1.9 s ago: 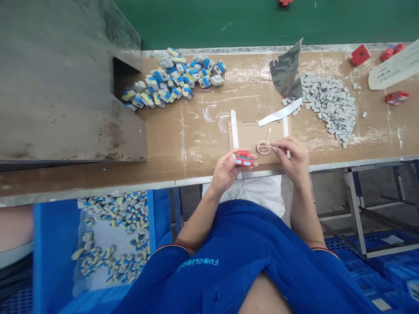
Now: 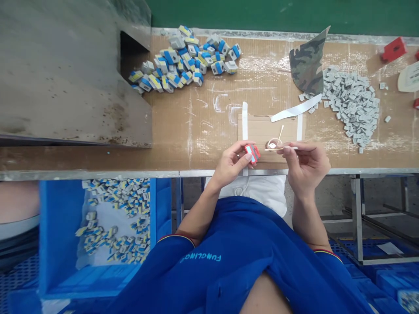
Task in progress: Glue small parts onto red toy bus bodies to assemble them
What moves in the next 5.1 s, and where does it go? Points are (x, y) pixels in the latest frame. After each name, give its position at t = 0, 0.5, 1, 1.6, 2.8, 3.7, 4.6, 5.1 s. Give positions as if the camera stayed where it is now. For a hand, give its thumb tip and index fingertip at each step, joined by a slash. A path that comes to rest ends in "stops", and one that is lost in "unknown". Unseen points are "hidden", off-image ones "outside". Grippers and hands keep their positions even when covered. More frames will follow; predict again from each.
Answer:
red toy bus body: (252, 154) (252, 154) (251, 154) (252, 155) (252, 157) (254, 161) (254, 166) (255, 168)
cotton swab: (281, 149) (266, 152) (266, 154) (284, 146) stops
small gray plastic piece: hidden hidden hidden hidden (317, 114) (259, 161) (259, 171) (259, 172)
left hand: (253, 155)/(256, 147) (254, 156)/(256, 147) (254, 156)/(256, 147) (253, 158)/(257, 146) (252, 164)/(254, 145) (255, 170)/(258, 153) (256, 177)/(263, 158) (256, 177)/(261, 162)
right hand: (283, 149)/(290, 147) (266, 153)/(269, 151) (263, 155)/(263, 156) (289, 147)/(291, 147) (314, 116)/(312, 116) (261, 164)/(259, 165) (257, 172)/(261, 176) (258, 172)/(259, 177)

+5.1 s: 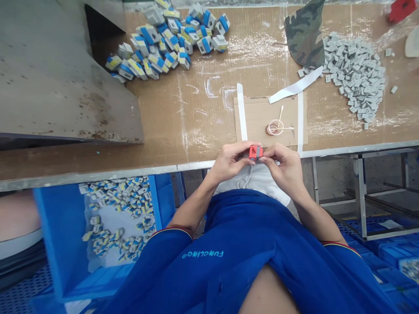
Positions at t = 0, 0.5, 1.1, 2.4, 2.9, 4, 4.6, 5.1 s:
red toy bus body: (256, 154) (256, 152) (252, 147) (255, 155) (245, 152) (237, 149) (252, 147) (252, 146)
left hand: (258, 163)/(262, 147) (258, 162)/(263, 148) (255, 161)/(257, 140) (258, 167)/(260, 152) (246, 159)/(251, 142) (245, 161)/(241, 143) (259, 158)/(255, 142) (259, 156)/(255, 142)
right hand: (260, 157)/(261, 162) (262, 157)/(264, 164) (261, 153)/(256, 155) (260, 163)/(263, 169) (250, 166)/(251, 156) (274, 154)/(275, 146) (283, 125)/(278, 126) (288, 122)/(291, 125)

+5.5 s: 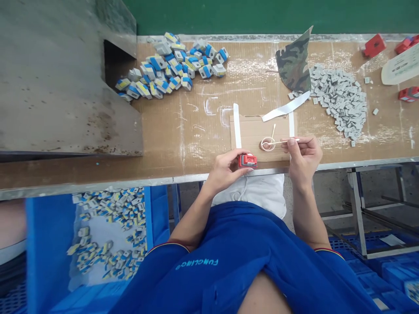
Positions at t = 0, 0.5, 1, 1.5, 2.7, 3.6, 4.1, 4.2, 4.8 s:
red toy bus body: (247, 161) (249, 162) (249, 162) (250, 163) (249, 164) (179, 186) (179, 183) (189, 183) (230, 182)
cotton swab: (283, 142) (263, 159) (262, 160) (261, 160) (275, 157) hidden hidden hidden hidden
gray, blue and yellow toy part: hidden hidden hidden hidden hidden (162, 79) (187, 152) (212, 170) (258, 179)
left hand: (253, 170)/(249, 155) (254, 171)/(251, 156) (255, 171)/(251, 156) (256, 172)/(252, 158) (254, 172)/(252, 159) (185, 195)/(186, 178) (179, 196)/(182, 166) (186, 198)/(192, 169) (226, 191)/(236, 172)
right hand: (290, 138)/(294, 143) (265, 159)/(271, 158) (263, 160)/(268, 159) (262, 161)/(267, 162) (276, 157)/(281, 158) (162, 90)/(155, 74) (179, 162)/(184, 141) (203, 184)/(211, 161) (262, 190)/(261, 176)

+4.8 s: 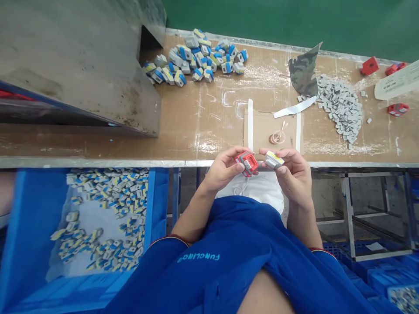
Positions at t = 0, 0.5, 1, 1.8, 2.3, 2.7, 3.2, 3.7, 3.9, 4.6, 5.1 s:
red toy bus body: (247, 162) (250, 166) (251, 162) (254, 171) (247, 172) (244, 170) (239, 168) (243, 169) (249, 169) (250, 171) (239, 164)
gray, blue and yellow toy part: (274, 160) (263, 162) (259, 153) (257, 159) (254, 163) (251, 162) (246, 159) (249, 162) (255, 161) (256, 164) (245, 156)
left hand: (245, 167)/(251, 156) (251, 162)/(262, 159) (253, 163)/(257, 153) (253, 182)/(255, 154) (239, 175)/(247, 158) (233, 161)/(241, 160) (232, 157)/(240, 151) (236, 157)/(240, 152) (245, 161)/(247, 155) (248, 162)/(250, 151) (236, 153)/(246, 153)
right hand: (279, 167)/(276, 158) (259, 177)/(263, 157) (248, 178)/(257, 145) (254, 181)/(265, 153) (232, 183)/(248, 143) (238, 175)/(247, 148) (232, 173)/(239, 148) (237, 175)/(243, 150) (240, 173)/(248, 150) (240, 175)/(248, 154) (231, 168)/(237, 146)

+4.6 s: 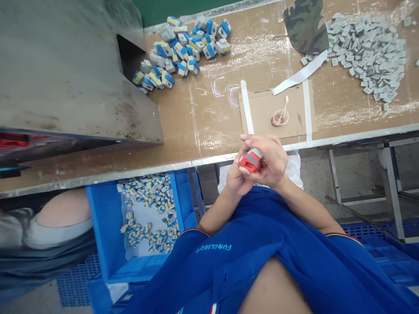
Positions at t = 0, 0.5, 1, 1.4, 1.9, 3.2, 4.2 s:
red toy bus body: (250, 162) (238, 156) (252, 163) (270, 194) (262, 183) (257, 168) (249, 164)
gray, blue and yellow toy part: (256, 154) (244, 146) (260, 155) (280, 180) (271, 171) (264, 158) (251, 150)
left hand: (248, 152)/(250, 139) (236, 144)/(247, 142) (250, 160)/(256, 146) (257, 188)/(281, 169) (252, 177)/(273, 159) (250, 162)/(264, 150) (234, 153)/(261, 154)
right hand: (236, 169)/(240, 145) (226, 163)/(231, 137) (242, 174)/(248, 140) (262, 217)/(274, 178) (259, 199)/(267, 159) (246, 178)/(255, 146) (259, 182)/(257, 126)

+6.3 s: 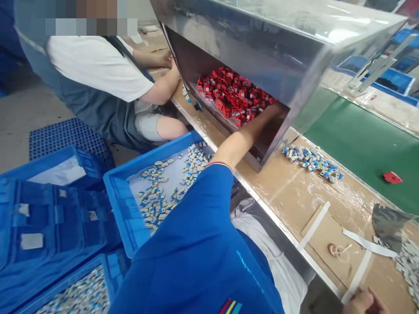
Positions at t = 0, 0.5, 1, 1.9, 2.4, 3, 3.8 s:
cotton swab: hidden hidden hidden hidden hidden (354, 256) (367, 268)
red toy bus body: hidden hidden hidden (320, 235) (326, 235) (328, 242) (326, 246)

